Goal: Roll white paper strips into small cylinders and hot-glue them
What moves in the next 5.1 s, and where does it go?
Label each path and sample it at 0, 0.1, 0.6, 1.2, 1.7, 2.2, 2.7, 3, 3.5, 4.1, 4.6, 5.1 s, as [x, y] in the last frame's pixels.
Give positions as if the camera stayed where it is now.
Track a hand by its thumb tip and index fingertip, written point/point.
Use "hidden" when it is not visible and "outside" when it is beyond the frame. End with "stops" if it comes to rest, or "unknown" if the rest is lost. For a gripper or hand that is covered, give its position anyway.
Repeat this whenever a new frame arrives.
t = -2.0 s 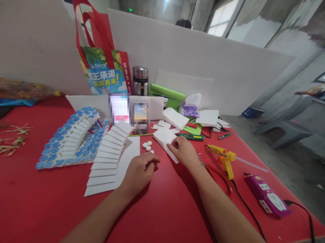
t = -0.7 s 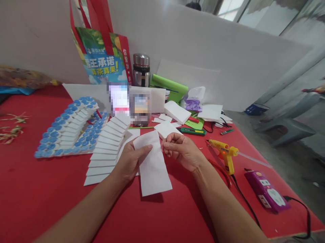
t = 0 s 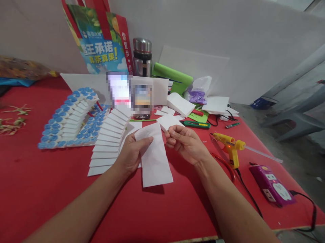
white paper strip: [154, 155] [155, 155] [154, 155] [155, 157] [166, 154] [172, 154] [176, 155] [172, 156] [174, 157] [174, 149] [179, 154] [177, 157]
left hand: [156, 137]/[155, 133] [157, 138]/[154, 133] [156, 138]/[154, 133] [156, 138]/[155, 132] [158, 137]/[158, 135] [151, 135]/[153, 131] [151, 138]/[154, 136] [149, 133]/[159, 133] [159, 139]/[158, 144] [155, 140]/[161, 138] [156, 139]/[160, 134] [160, 141]/[164, 136]
right hand: [169, 131]/[170, 135] [169, 131]/[171, 135] [169, 129]/[170, 134] [194, 130]/[203, 126] [160, 143]/[158, 138] [168, 136]/[163, 131] [171, 137]/[169, 137] [171, 139]/[168, 140] [167, 139]/[162, 132] [172, 142]/[167, 139] [188, 136]/[171, 137] [164, 148]/[161, 146]

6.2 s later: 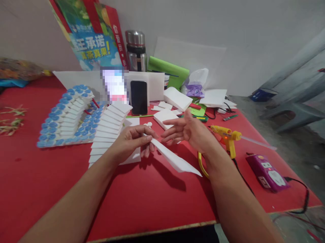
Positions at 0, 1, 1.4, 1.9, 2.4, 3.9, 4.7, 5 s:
white paper strip: [174, 158] [185, 153] [183, 155] [157, 135] [180, 155] [173, 155] [169, 160] [167, 160]
left hand: [154, 138]/[154, 138] [155, 136]/[159, 138] [157, 139]/[161, 139] [159, 136]/[156, 135] [156, 138]/[158, 140] [156, 133]/[155, 140] [154, 138]/[157, 139] [154, 137]/[158, 137]
right hand: [179, 111]/[162, 126] [160, 137]/[164, 141] [161, 137]/[164, 138] [159, 138]/[162, 140] [158, 135]/[164, 137] [155, 136]/[160, 137] [155, 135]/[157, 140] [156, 135]/[158, 137]

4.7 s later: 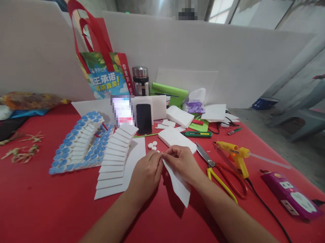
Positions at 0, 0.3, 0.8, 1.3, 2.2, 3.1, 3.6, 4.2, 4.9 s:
white paper strip: [178, 183] [176, 183] [178, 181] [178, 183] [178, 178] [179, 178] [176, 176] [175, 171] [163, 153]
left hand: [162, 158]/[165, 160] [162, 158]/[166, 158] [163, 153]/[165, 154] [164, 154]/[163, 155] [163, 152]/[161, 152] [162, 154]/[162, 155] [161, 156]/[166, 155] stops
right hand: [163, 156]/[165, 160] [164, 156]/[166, 157] [163, 154]/[164, 156] [163, 156]/[166, 159] [163, 149]/[159, 153] [162, 155]/[165, 157] stops

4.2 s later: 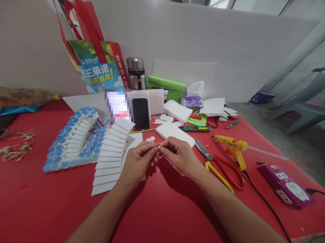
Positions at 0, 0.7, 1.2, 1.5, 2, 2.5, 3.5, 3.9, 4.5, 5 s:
white paper strip: [172, 165] [160, 148] [160, 148] [179, 170] [177, 167] [176, 163] [177, 165] [167, 149] [177, 164] [180, 166]
right hand: [160, 149]/[161, 153] [161, 150]/[162, 153] [161, 148]/[162, 151] [161, 149]/[163, 151] [159, 147]/[164, 149] [158, 149]/[164, 153] [160, 149]/[163, 151] [162, 150]/[163, 153] [166, 144]/[159, 155] [163, 150]/[161, 155]

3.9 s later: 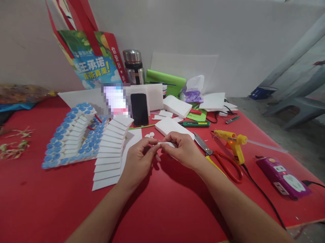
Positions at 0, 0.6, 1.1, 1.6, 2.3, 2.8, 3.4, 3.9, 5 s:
white paper strip: [166, 144] [176, 159] [180, 160] [170, 159] [172, 160] [171, 157] [171, 158] [167, 155] [167, 150]
right hand: [161, 145]/[163, 148] [165, 140]/[158, 150] [162, 145]/[160, 150] [159, 144]/[163, 147] [160, 147]/[160, 151] [158, 146]/[161, 149] [160, 144]/[161, 146] [162, 147]/[160, 149] [157, 143]/[152, 137]

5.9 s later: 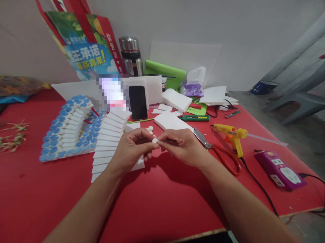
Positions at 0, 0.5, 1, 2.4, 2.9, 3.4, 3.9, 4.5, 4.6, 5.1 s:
white paper strip: [156, 141] [159, 135] [167, 143] [157, 137] [160, 135] [165, 136] [163, 137] [170, 142] [169, 143] [163, 137]
left hand: [161, 145]/[154, 141] [160, 138]/[164, 134] [157, 135]/[159, 132] [160, 139]/[156, 136] [158, 137]/[163, 132] [160, 137]/[160, 134] [157, 137]/[162, 135] [157, 138]/[160, 134] [157, 137]/[160, 134] [159, 136]/[160, 135]
right hand: [158, 143]/[158, 148] [159, 136]/[160, 140] [164, 125]/[160, 136] [159, 138]/[156, 142] [160, 136]/[158, 141] [161, 136]/[159, 139] [160, 137]/[159, 141] [163, 130]/[159, 139] [163, 133]/[160, 140] [156, 137]/[164, 141]

